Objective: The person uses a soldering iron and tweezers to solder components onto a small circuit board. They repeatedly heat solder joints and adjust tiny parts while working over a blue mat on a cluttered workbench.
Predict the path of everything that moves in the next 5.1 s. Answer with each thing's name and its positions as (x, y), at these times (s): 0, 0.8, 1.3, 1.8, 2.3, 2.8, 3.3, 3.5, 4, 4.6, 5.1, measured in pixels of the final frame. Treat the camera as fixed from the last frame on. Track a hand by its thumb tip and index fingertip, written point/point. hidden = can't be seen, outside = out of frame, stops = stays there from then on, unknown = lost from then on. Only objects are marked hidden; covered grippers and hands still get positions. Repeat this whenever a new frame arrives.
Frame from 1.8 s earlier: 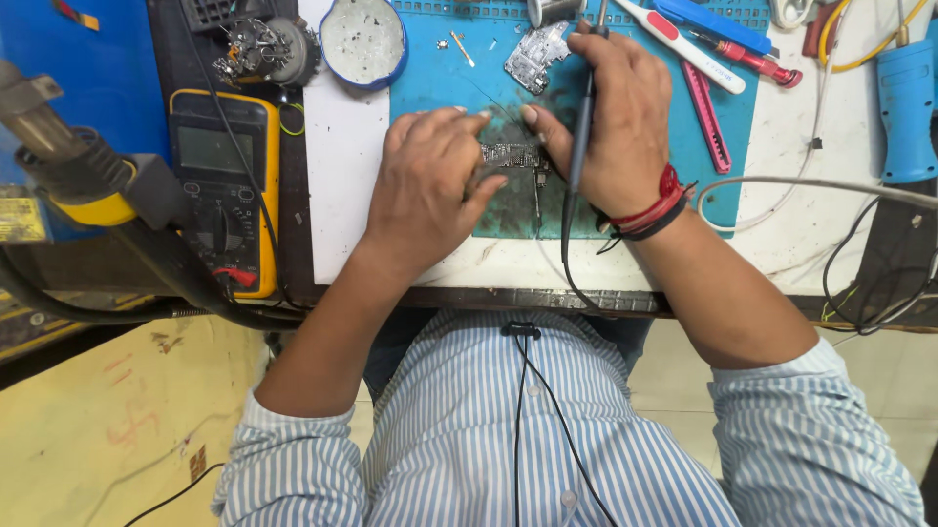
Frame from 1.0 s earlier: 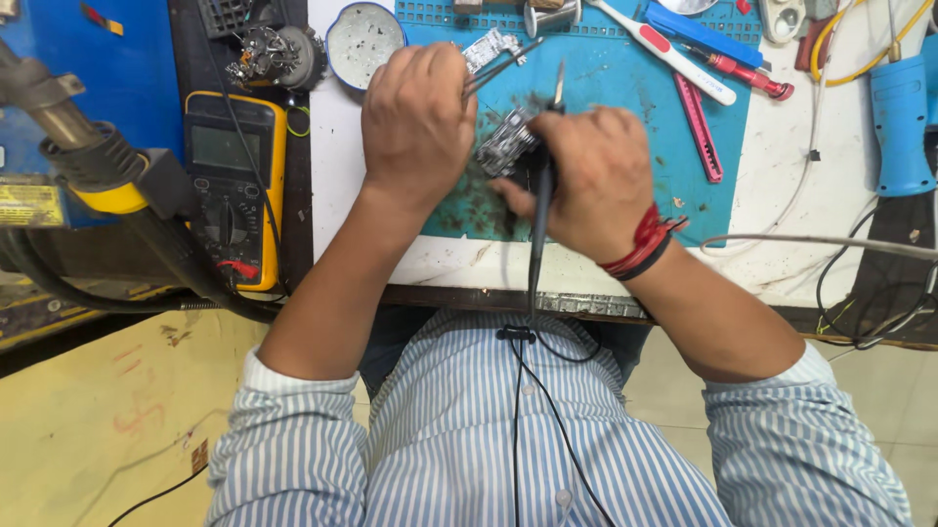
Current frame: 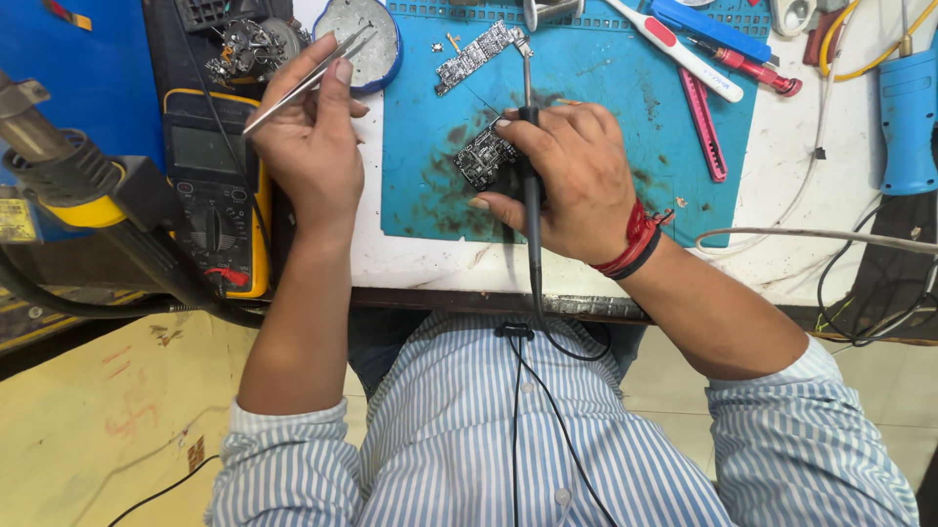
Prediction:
soldering iron: (532, 187) (537, 177) (642, 147) (601, 185) (597, 185) stops
metal tweezers: (305, 83) (306, 79) (406, 82) (416, 75) stops
left hand: (344, 51)/(330, 21) (344, 38)/(334, 13) (452, 91)/(456, 90) (461, 96)/(463, 96) (467, 95)/(464, 107) (461, 90)/(465, 89) stops
right hand: (480, 202)/(508, 128) (487, 194)/(512, 114) (594, 116)/(604, 86) (536, 152)/(556, 146) (533, 153)/(553, 148) (531, 153)/(549, 145) stops

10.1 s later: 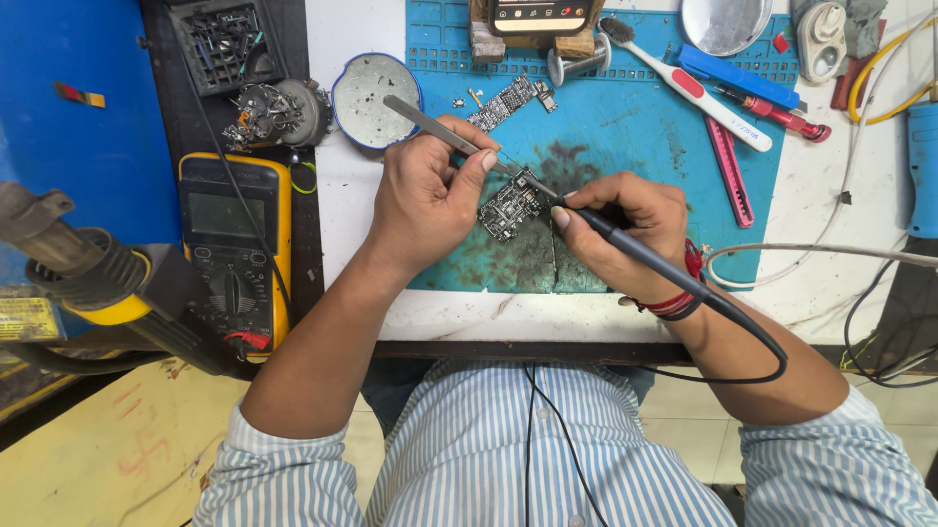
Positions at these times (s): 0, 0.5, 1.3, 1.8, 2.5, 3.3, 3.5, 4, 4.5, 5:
soldering iron: (627, 243) (630, 244) (622, 274) (566, 249) (580, 251) (639, 261) (631, 258) stops
metal tweezers: (443, 132) (443, 132) (438, 133) (440, 143) (446, 150) (460, 117) stops
small black circuit board: (510, 205) (510, 205) (510, 205) (517, 215) (535, 191) stops
right hand: (564, 214)/(580, 206) (564, 215)/(581, 208) (557, 221)/(558, 205) (504, 260)/(558, 177) (541, 223)/(563, 175) (564, 225)/(585, 221) (560, 226)/(581, 219) stops

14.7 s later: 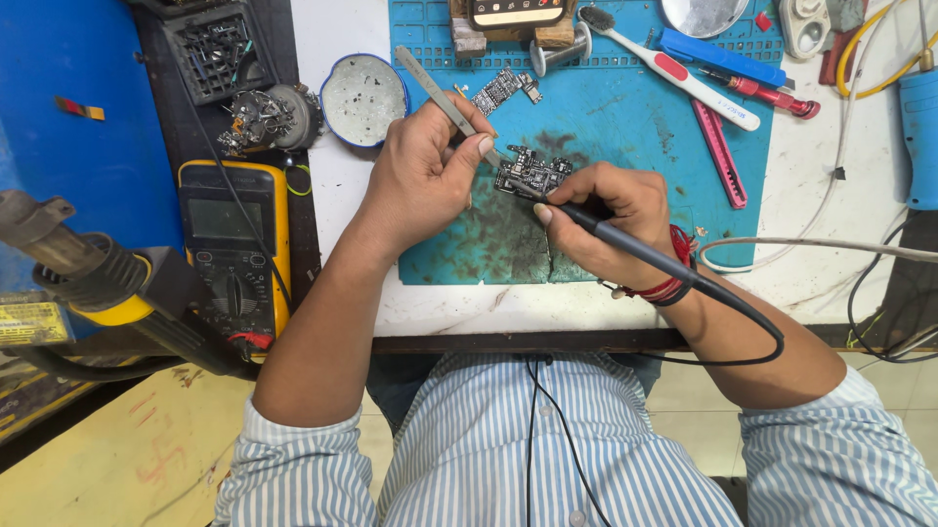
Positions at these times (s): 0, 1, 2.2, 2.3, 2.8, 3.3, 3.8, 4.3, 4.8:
soldering iron: (616, 237) (618, 240) (600, 215) (594, 232) (598, 238) (628, 236) stops
small black circuit board: (533, 174) (533, 174) (530, 165) (530, 167) (506, 162) stops
right hand: (545, 214)/(560, 206) (546, 218)/(564, 210) (565, 179)/(570, 144) (566, 189)/(569, 157) (551, 200)/(562, 152) (558, 209)/(576, 200) (551, 212)/(569, 202) stops

